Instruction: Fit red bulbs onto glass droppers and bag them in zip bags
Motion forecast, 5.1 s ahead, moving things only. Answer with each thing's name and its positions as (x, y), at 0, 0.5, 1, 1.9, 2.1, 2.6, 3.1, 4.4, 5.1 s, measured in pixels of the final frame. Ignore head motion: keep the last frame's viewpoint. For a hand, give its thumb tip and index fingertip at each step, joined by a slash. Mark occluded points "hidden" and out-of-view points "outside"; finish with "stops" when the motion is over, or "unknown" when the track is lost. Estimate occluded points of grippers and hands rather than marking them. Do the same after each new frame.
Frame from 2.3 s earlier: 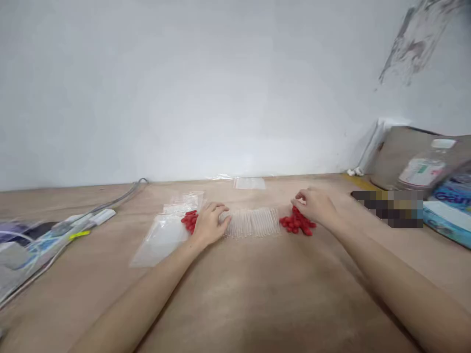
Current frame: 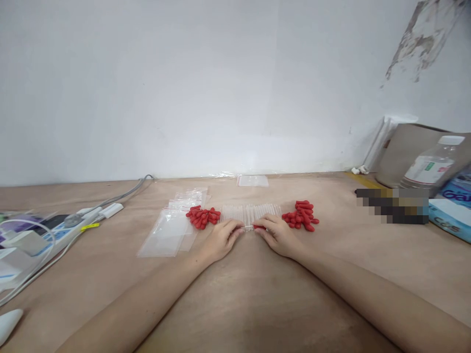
red rubber bulb: (258, 227) (259, 227) (259, 233) (264, 230) (264, 233) (262, 230) (313, 174) hidden hidden
clear glass dropper tube: (244, 227) (246, 228) (246, 233) (250, 230) (250, 232) (249, 230) (305, 195) hidden hidden
red rubber bulb: hidden hidden hidden hidden hidden hidden hidden (300, 204) (263, 214)
left hand: (243, 229)/(246, 230) (244, 230)/(249, 231) (243, 234)/(249, 238) (243, 232)/(246, 230) (244, 233)/(246, 232) (247, 233)/(248, 233) (243, 227)/(246, 218) (254, 211)/(246, 213) (244, 219)/(242, 219)
right hand: (258, 229)/(252, 228) (258, 229)/(255, 230) (258, 235)/(254, 235) (260, 233)/(261, 233) (261, 236)/(262, 236) (261, 231)/(259, 231) (307, 177)/(306, 168) (298, 205)/(304, 208) (260, 217)/(256, 215)

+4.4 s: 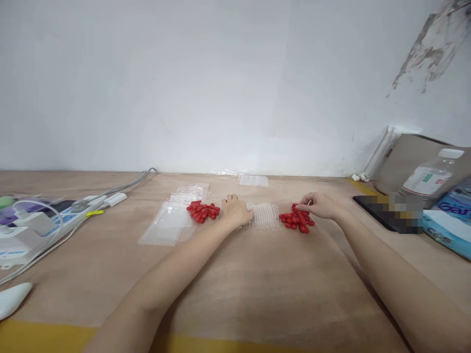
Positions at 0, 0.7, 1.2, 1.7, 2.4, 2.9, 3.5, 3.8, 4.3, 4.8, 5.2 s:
red rubber bulb: (297, 206) (261, 212) (258, 224) (257, 227) (256, 230) (258, 226) (255, 231) (256, 225) (256, 229) (264, 217) (320, 191)
clear glass dropper tube: hidden (242, 214) (243, 224) (244, 226) (243, 228) (246, 226) (244, 228) (243, 225) (243, 228) (249, 219) (321, 207)
left hand: (252, 210)/(244, 211) (242, 217)/(241, 216) (242, 226)/(244, 223) (236, 227)/(245, 223) (240, 230)/(247, 226) (243, 229)/(247, 222) (242, 231)/(249, 227) (244, 228)/(248, 222) (242, 229)/(247, 225) (243, 230)/(246, 210) (237, 221)/(239, 208)
right hand: (296, 207)/(301, 210) (258, 215)/(254, 214) (256, 226)/(252, 223) (256, 230)/(252, 226) (255, 234)/(250, 230) (258, 229)/(254, 224) (254, 235)/(249, 230) (253, 229)/(248, 223) (254, 233)/(250, 229) (261, 219)/(257, 212) (313, 187)/(313, 186)

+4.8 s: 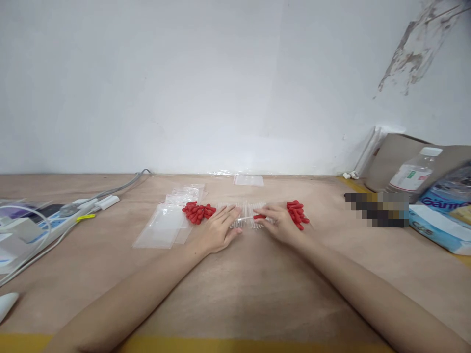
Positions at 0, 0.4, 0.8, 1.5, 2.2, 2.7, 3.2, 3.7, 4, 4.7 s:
red rubber bulb: (260, 217) (313, 189) (308, 206) hidden hidden hidden hidden hidden hidden hidden
clear glass dropper tube: (246, 219) (315, 205) hidden hidden hidden hidden hidden hidden hidden hidden
red rubber bulb: hidden hidden hidden (291, 205) (259, 215) (259, 217) stops
clear glass dropper tube: hidden hidden hidden hidden (233, 215) (242, 218) stops
left hand: (240, 230)/(243, 210) (234, 221)/(235, 208) (234, 221)/(236, 211) (248, 209)/(241, 209) (227, 217)/(226, 217) (242, 218)/(242, 219) stops
right hand: (257, 218)/(253, 212) (307, 185)/(307, 184) (304, 203)/(305, 207) (296, 206)/(294, 207) (261, 215)/(254, 210) (262, 221)/(256, 219) (261, 221)/(256, 219) (258, 219)/(252, 216) (258, 220)/(252, 218) (257, 221)/(253, 221)

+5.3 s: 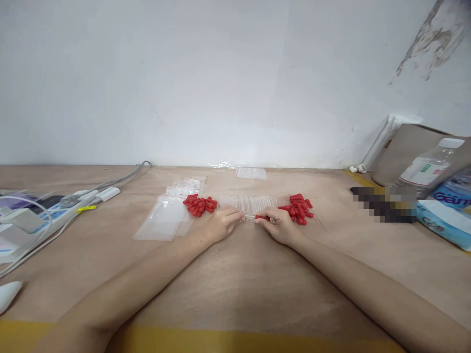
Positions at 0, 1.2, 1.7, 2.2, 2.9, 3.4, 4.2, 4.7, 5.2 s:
red rubber bulb: (262, 218) (260, 220) (260, 219) (258, 219) (316, 195) hidden hidden hidden hidden
clear glass dropper tube: (246, 218) (246, 220) (244, 220) (243, 220) (318, 214) hidden hidden hidden hidden
red rubber bulb: hidden hidden hidden hidden hidden (294, 197) (264, 202) (261, 210) (260, 214)
clear glass dropper tube: hidden hidden hidden hidden hidden hidden (247, 203) (241, 207) (243, 214)
left hand: (238, 217)/(246, 216) (244, 222)/(248, 220) (244, 221)/(246, 219) (246, 222)/(248, 220) (239, 210)/(241, 208) (238, 205)/(238, 204) (245, 200)/(236, 198) (241, 206)/(238, 206) (238, 216)/(243, 214)
right hand: (257, 219)/(255, 220) (255, 222)/(252, 222) (256, 222)/(253, 221) (253, 222)/(250, 222) (313, 193)/(308, 188) (294, 196)/(292, 195) (263, 203)/(258, 197) (260, 212)/(256, 211) (258, 217)/(255, 216)

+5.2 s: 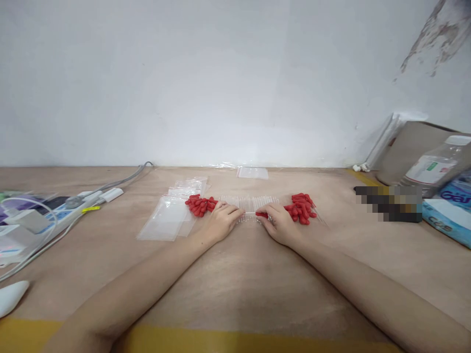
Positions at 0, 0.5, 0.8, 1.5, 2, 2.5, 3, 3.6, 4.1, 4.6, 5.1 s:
red rubber bulb: (262, 214) (261, 215) (261, 218) (261, 218) (259, 221) (289, 182) (279, 190) (276, 199) stops
clear glass dropper tube: (246, 214) (248, 215) (248, 218) (247, 218) (246, 220) (278, 190) (280, 207) (278, 212) stops
red rubber bulb: hidden hidden hidden hidden hidden hidden hidden (293, 198) (289, 190) (261, 209) (260, 216)
clear glass dropper tube: hidden hidden hidden hidden hidden hidden hidden hidden (251, 197) (242, 210) (245, 216)
left hand: (241, 216)/(245, 214) (240, 218)/(248, 215) (237, 217)/(249, 215) (246, 220)/(247, 217) (247, 222)/(248, 221) (239, 214)/(242, 202) (239, 212)/(240, 209) (255, 199)/(244, 202) (253, 196)/(246, 198) (237, 215)/(240, 211) (240, 218)/(246, 216)
right hand: (260, 217)/(258, 216) (260, 216)/(256, 215) (260, 220)/(256, 220) (258, 221)/(257, 220) (256, 224)/(254, 223) (291, 174)/(286, 174) (274, 190)/(277, 191) (287, 207)/(289, 208) (286, 194)/(288, 198) (260, 213)/(255, 208) (260, 218)/(254, 216)

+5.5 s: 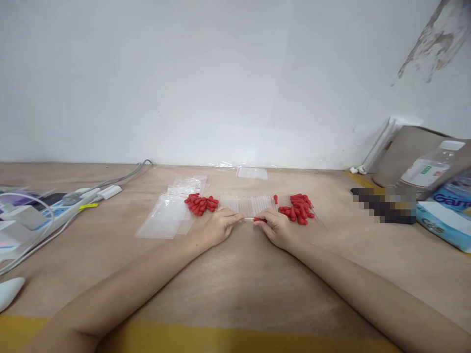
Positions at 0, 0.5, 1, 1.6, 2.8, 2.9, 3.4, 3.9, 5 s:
red rubber bulb: (260, 220) (258, 224) (261, 211) (277, 193) (277, 199) (277, 199) (277, 199) (277, 199) hidden
clear glass dropper tube: (245, 220) (244, 223) (248, 216) (278, 210) (278, 213) hidden hidden hidden hidden
red rubber bulb: hidden hidden hidden hidden (285, 192) (277, 193) (260, 215) (259, 219) (267, 205)
clear glass dropper tube: hidden hidden hidden hidden (254, 194) (248, 196) (244, 215) (246, 218) (255, 213)
left hand: (238, 220)/(248, 220) (240, 222)/(247, 223) (244, 222)/(249, 213) (240, 215)/(241, 208) (255, 197)/(250, 198) (250, 198)/(248, 199) (242, 217)/(246, 214) (242, 220)/(247, 218) (250, 228)/(254, 212)
right hand: (258, 222)/(255, 223) (254, 226)/(254, 228) (254, 215)/(254, 211) (271, 191)/(273, 193) (289, 192)/(284, 194) (281, 195)/(275, 195) (262, 219)/(258, 216) (258, 220)/(254, 220) (261, 210)/(262, 203)

